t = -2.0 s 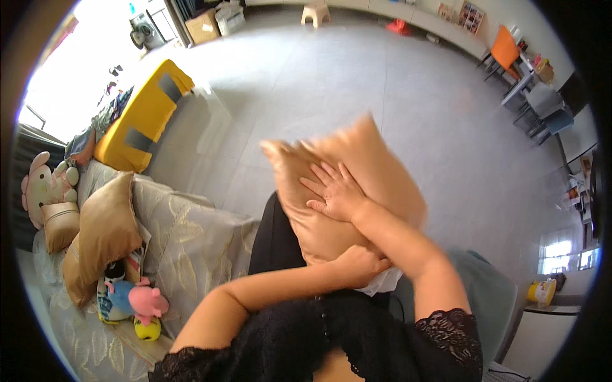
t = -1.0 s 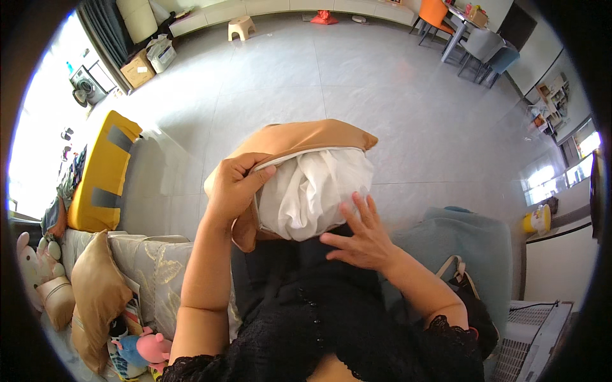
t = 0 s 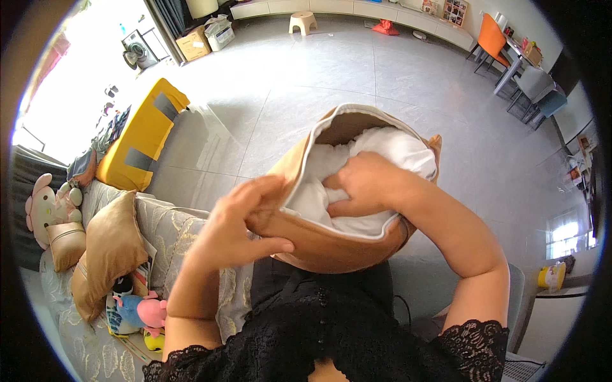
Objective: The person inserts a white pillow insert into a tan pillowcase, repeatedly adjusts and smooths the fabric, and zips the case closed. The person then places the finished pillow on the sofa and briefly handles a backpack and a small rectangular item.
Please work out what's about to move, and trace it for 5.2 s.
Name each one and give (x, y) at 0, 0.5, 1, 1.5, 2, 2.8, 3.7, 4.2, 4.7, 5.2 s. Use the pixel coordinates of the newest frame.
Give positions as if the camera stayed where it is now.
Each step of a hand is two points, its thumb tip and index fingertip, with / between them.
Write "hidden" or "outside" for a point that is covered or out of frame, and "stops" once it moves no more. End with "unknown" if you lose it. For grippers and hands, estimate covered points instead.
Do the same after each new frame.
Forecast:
tan pillowcase with gray stripe: (339, 210) (335, 208) (349, 210) (334, 202) (338, 198) (341, 207) (342, 214) (342, 213) (343, 221) (341, 229)
white pillow insert: (359, 177) (379, 164) (372, 166) (373, 147) (370, 147) (380, 170) (394, 170) (385, 175) (384, 196) (390, 199)
left hand: (290, 241)/(282, 178) (299, 215)/(296, 211) (296, 222)/(294, 211) (290, 195)/(288, 187) (292, 200)/(289, 195) (319, 252)/(286, 226) (346, 264)/(349, 260) (339, 259)/(330, 247) (326, 281)/(315, 271) (300, 296)/(279, 291)
right hand: (335, 215)/(333, 192) (309, 211)/(312, 205) (372, 197)/(376, 188) (300, 199)/(309, 170) (275, 199)/(294, 194) (317, 224)/(330, 216) (356, 213)/(349, 209) (347, 259)/(348, 241) (335, 282)/(334, 271) (348, 256)/(353, 254)

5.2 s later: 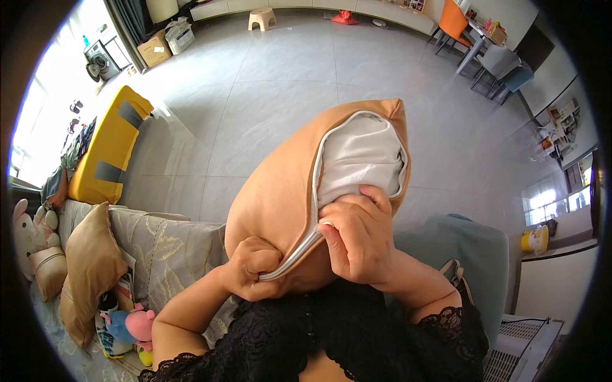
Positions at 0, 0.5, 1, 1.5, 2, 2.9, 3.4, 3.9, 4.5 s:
tan pillowcase with gray stripe: (314, 199) (318, 205) (316, 210) (307, 205) (310, 213) (319, 206) (321, 212) (308, 208) (312, 215)
white pillow insert: (359, 162) (370, 154) (351, 159) (330, 185) (364, 165) (370, 172) (371, 175) (353, 159) (349, 197)
left hand: (283, 276)/(261, 275) (328, 240)/(298, 226) (323, 253)/(304, 251) (321, 257)/(276, 240) (324, 255)/(292, 248) (317, 262)/(293, 260) (319, 264)/(295, 263) (309, 245)/(276, 244) (305, 272)/(281, 271)
right hand: (326, 223)/(330, 220) (335, 208)/(346, 193) (311, 193)/(306, 185) (331, 189)/(326, 176) (324, 210)/(325, 204) (324, 239)/(334, 237) (324, 250)/(331, 243) (327, 242)/(331, 235) (354, 222)/(364, 198)

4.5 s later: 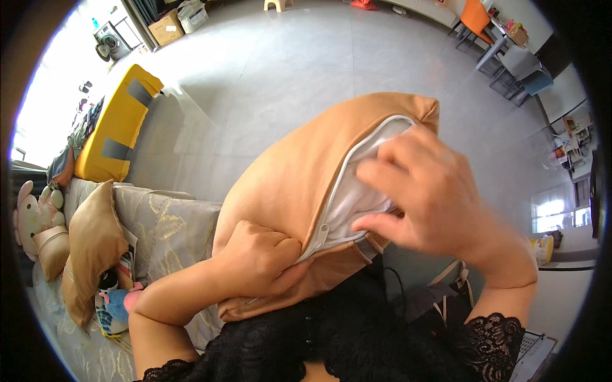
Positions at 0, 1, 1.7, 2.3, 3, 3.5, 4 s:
tan pillowcase with gray stripe: (318, 202) (325, 184) (338, 205) (337, 204) (294, 180) (311, 187) (315, 173)
white pillow insert: (360, 186) (380, 156) hidden hidden hidden hidden hidden
left hand: (305, 264)/(280, 261) (323, 249)/(307, 243) (314, 276)/(295, 267) (377, 206)/(353, 204) (242, 120)/(243, 93) (350, 174)/(343, 140) (264, 160)/(271, 157)
right hand: (362, 215)/(376, 190) (356, 224)/(358, 208) (393, 198)/(410, 200) (410, 168)/(425, 172) (367, 76)/(353, 79) (407, 204)/(410, 179) (381, 158)/(381, 148)

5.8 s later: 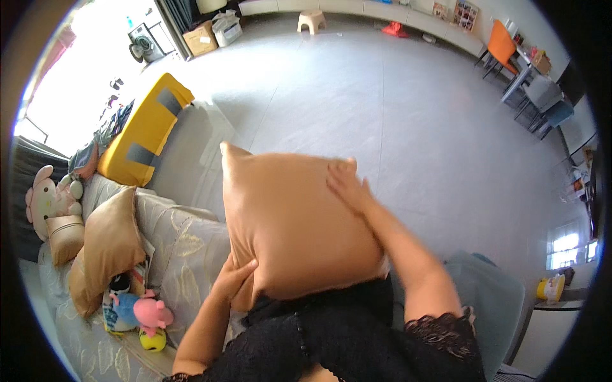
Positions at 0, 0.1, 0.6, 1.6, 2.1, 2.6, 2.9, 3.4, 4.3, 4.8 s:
tan pillowcase with gray stripe: (301, 224) (294, 228) (301, 217) (332, 207) (324, 219) (326, 212) (340, 199) (319, 213) (353, 209) (325, 220)
left hand: (256, 259)/(252, 243) (245, 268)/(245, 248) (267, 231)/(260, 218) (319, 209)/(298, 200) (299, 236)/(279, 210) (346, 222)/(333, 180) (350, 159)/(335, 151) (315, 265)/(301, 200) (396, 237)/(392, 200) (269, 171)/(269, 176)
right hand: (325, 184)/(330, 171) (330, 162)/(344, 146) (347, 222)/(349, 215) (343, 179)/(355, 151) (344, 192)/(360, 172) (353, 203)/(361, 176) (365, 167)/(375, 159) (348, 207)/(378, 173) (428, 151)/(439, 141) (316, 174)/(325, 149)

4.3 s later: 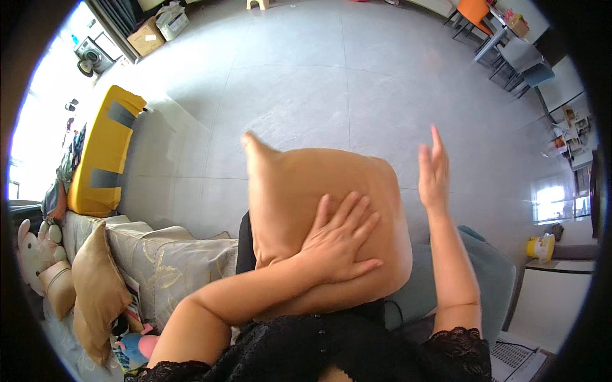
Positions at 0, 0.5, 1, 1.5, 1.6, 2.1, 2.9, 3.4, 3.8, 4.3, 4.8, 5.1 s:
tan pillowcase with gray stripe: (327, 229) (298, 244) (311, 254) (309, 247) (307, 248) (279, 240) (282, 228) (303, 269) (288, 290) (278, 249) (277, 259) (270, 232)
left hand: (379, 258)/(372, 213) (224, 200)/(229, 196) (256, 204)/(244, 201) (235, 210)/(229, 205) (222, 223)/(232, 218) (204, 223)/(207, 224) (194, 236)/(188, 224) (219, 284)/(221, 275) (285, 306)/(266, 253) (266, 249)/(242, 207) (281, 292)/(262, 246) (253, 225)/(240, 189)
right hand: (413, 152)/(425, 134) (277, 202)/(285, 163) (272, 244)/(267, 190) (375, 198)/(361, 195) (378, 213)/(357, 201) (343, 218)/(348, 211) (408, 156)/(360, 158) (411, 193)/(380, 207) (339, 262)/(338, 215) (310, 211)/(323, 180) (314, 256)/(310, 227) (299, 188)/(294, 164)

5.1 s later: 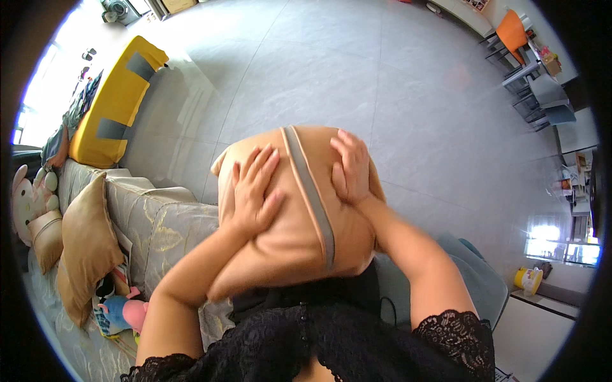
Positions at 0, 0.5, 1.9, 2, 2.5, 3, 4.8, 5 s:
tan pillowcase with gray stripe: (296, 205) (293, 223) (326, 213) (317, 214) (283, 218) (294, 204) (305, 204) (298, 205)
left hand: (283, 194)/(274, 154) (241, 253)/(235, 212) (285, 192)/(285, 187) (268, 190)/(272, 189) (254, 183)/(245, 155) (199, 171)/(227, 169) (196, 188)/(214, 166) (152, 230)/(158, 170)
right hand: (333, 165)/(333, 140) (278, 251)/(283, 216) (372, 220)/(371, 161) (316, 228)/(313, 167) (230, 232)/(227, 218) (374, 136)/(348, 143) (418, 225)/(392, 179) (435, 190)/(439, 139)

